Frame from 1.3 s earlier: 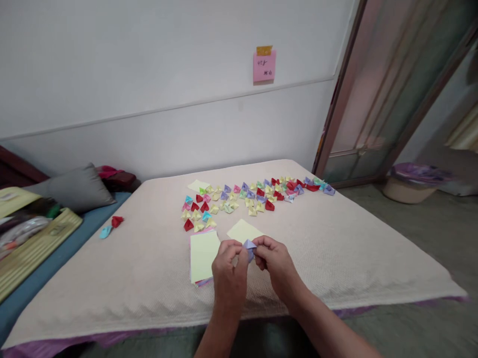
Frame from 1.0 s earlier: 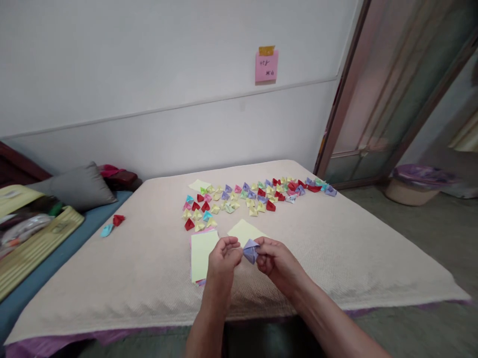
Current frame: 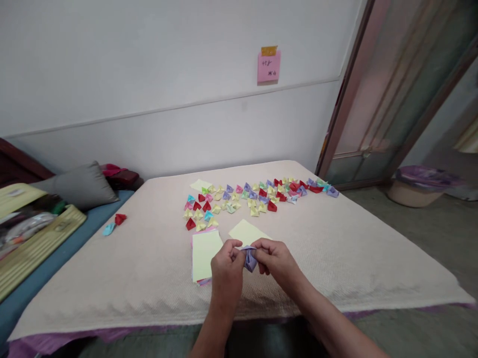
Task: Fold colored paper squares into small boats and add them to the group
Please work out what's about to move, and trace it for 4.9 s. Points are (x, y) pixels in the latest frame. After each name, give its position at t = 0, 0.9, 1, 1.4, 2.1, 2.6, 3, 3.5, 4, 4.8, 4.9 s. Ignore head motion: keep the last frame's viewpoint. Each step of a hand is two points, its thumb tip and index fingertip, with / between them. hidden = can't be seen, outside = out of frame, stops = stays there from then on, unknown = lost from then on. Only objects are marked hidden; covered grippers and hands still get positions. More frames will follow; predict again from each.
purple paper boat: (250, 258) (250, 263) (251, 262) (250, 260) (251, 260) (253, 261) (248, 249) (265, 234) (284, 202) (282, 205) (282, 205)
left hand: (242, 252)/(243, 246) (245, 256)/(247, 243) (247, 259)/(247, 243) (246, 261)/(245, 241) (248, 260)/(243, 239) (246, 261)/(245, 240) (243, 251)/(240, 236) (248, 246)/(241, 235) (242, 242)/(241, 237) (223, 231)/(223, 231) (222, 230)/(222, 230)
right hand: (253, 253)/(250, 256) (253, 254)/(251, 263) (254, 253)/(252, 261) (256, 261)/(249, 253) (260, 259)/(254, 249) (260, 261)/(255, 255) (256, 253)/(258, 258) (275, 234)/(273, 242) (288, 201)/(287, 203) (276, 234)/(273, 234) (264, 235)/(264, 234)

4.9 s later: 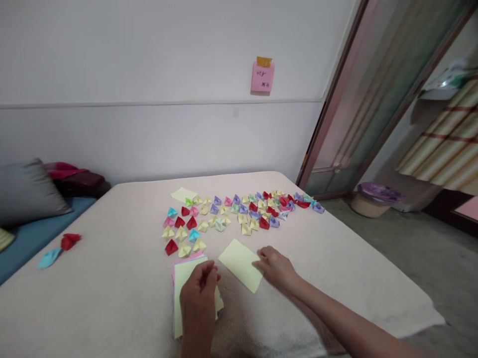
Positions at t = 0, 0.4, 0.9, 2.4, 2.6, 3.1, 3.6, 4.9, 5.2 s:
pale yellow paper sheet: (243, 264) (240, 268) (241, 276) (267, 291) (270, 290) (268, 299) (273, 291) (265, 284) (258, 284)
left hand: (217, 266)/(216, 263) (218, 269)/(220, 266) (227, 274)/(228, 282) (234, 291)/(220, 277) (252, 299)/(244, 288) (254, 304)/(250, 288) (258, 305)/(254, 283) (252, 296)/(243, 289) (246, 291)/(240, 289)
right hand: (260, 261)/(260, 258) (252, 264)/(251, 264) (260, 274)/(255, 273) (278, 288)/(274, 263) (278, 285)/(276, 259) (284, 312)/(272, 303) (281, 297)/(288, 302) (272, 299)/(267, 266) (279, 291)/(279, 260)

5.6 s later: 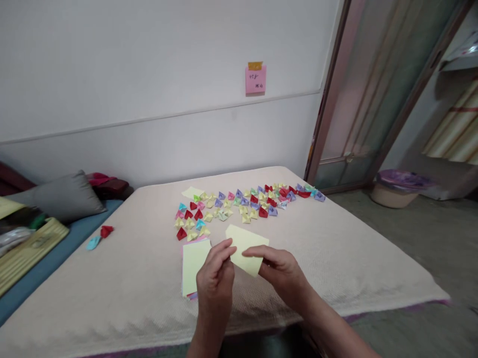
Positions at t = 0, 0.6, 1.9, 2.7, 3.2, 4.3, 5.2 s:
pale yellow paper sheet: (246, 248) (244, 244) (245, 243) (244, 255) stops
left hand: (230, 261)/(236, 248) (237, 261)/(240, 255) (239, 255)/(222, 242) (239, 259)/(233, 255) (234, 259)/(228, 244) (234, 260)/(234, 256) (229, 262)/(235, 261)
right hand: (252, 263)/(244, 252) (251, 253)/(254, 255) (257, 243)/(261, 232) (255, 252)/(257, 236) (256, 252)/(259, 240) (255, 258)/(258, 245) (263, 260)/(257, 260)

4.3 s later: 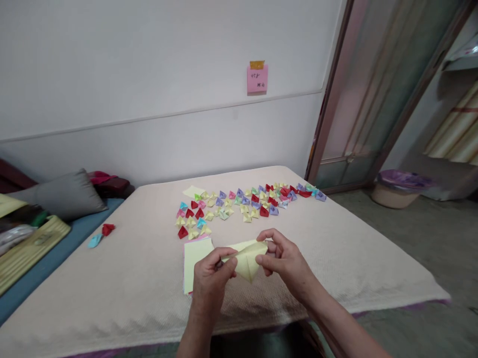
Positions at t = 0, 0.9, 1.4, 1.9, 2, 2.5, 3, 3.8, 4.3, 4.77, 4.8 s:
pale yellow paper sheet: (248, 258) (246, 255) (246, 255) (246, 253) (247, 252) (253, 256) (244, 260) (249, 267) (245, 266) stops
left hand: (236, 258)/(236, 254) (231, 260)/(237, 259) (237, 259)/(234, 254) (233, 256)/(233, 256) (234, 257)/(234, 258) (247, 261)/(250, 267) (233, 250)/(231, 255) (246, 257)/(240, 264) (234, 255)/(232, 252) (233, 255)/(237, 254) (234, 256)/(237, 254)
right hand: (257, 256)/(260, 243) (265, 258)/(259, 258) (260, 254)/(258, 248) (263, 247)/(260, 252) (263, 247)/(261, 252) (254, 260)/(252, 257) (256, 255)/(260, 262) (252, 261)/(255, 265) (250, 263)/(250, 262) (250, 261)/(246, 255) (250, 261)/(246, 255)

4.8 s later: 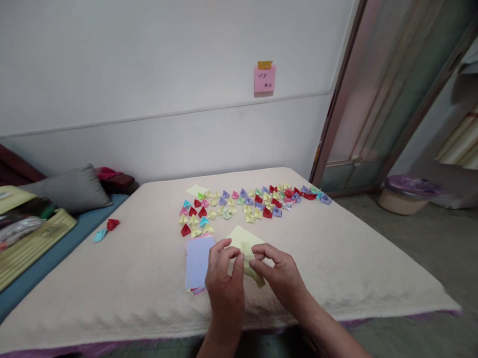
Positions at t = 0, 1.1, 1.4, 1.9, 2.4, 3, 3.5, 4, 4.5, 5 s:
pale yellow paper sheet: (249, 265) (248, 262) (248, 262) (247, 262) (247, 277) stops
left hand: (238, 255)/(241, 253) (239, 252)/(236, 253) (242, 253)/(241, 252) (242, 254)/(244, 256) (244, 253)/(235, 244) (239, 252)/(240, 260) (236, 249)/(238, 256) (241, 253)/(237, 252) (240, 252)/(237, 250) (240, 256)/(239, 256)
right hand: (254, 261)/(250, 255) (251, 259)/(248, 255) (249, 258)/(246, 256) (248, 261)/(243, 257) (248, 267)/(246, 261) stops

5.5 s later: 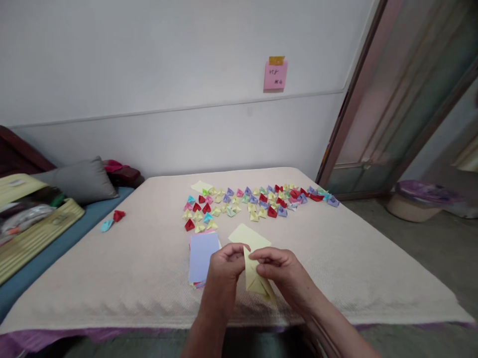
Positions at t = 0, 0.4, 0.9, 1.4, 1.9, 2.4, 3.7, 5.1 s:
pale yellow paper sheet: (254, 274) (256, 274) (248, 263) (254, 267) (256, 263) (254, 266) (254, 274) (256, 279)
left hand: (253, 255)/(250, 250) (246, 250)/(247, 264) (235, 244)/(235, 255) (248, 251)/(248, 261) (245, 252)/(245, 250) (243, 252)/(244, 250) (252, 251)/(245, 244) (251, 251)/(250, 261)
right hand: (256, 269)/(252, 258) (259, 266)/(254, 259) (263, 259)/(257, 261) (260, 263)/(258, 265) (261, 254)/(260, 248) (260, 257)/(254, 254) (256, 263)/(251, 255) (254, 264)/(255, 267)

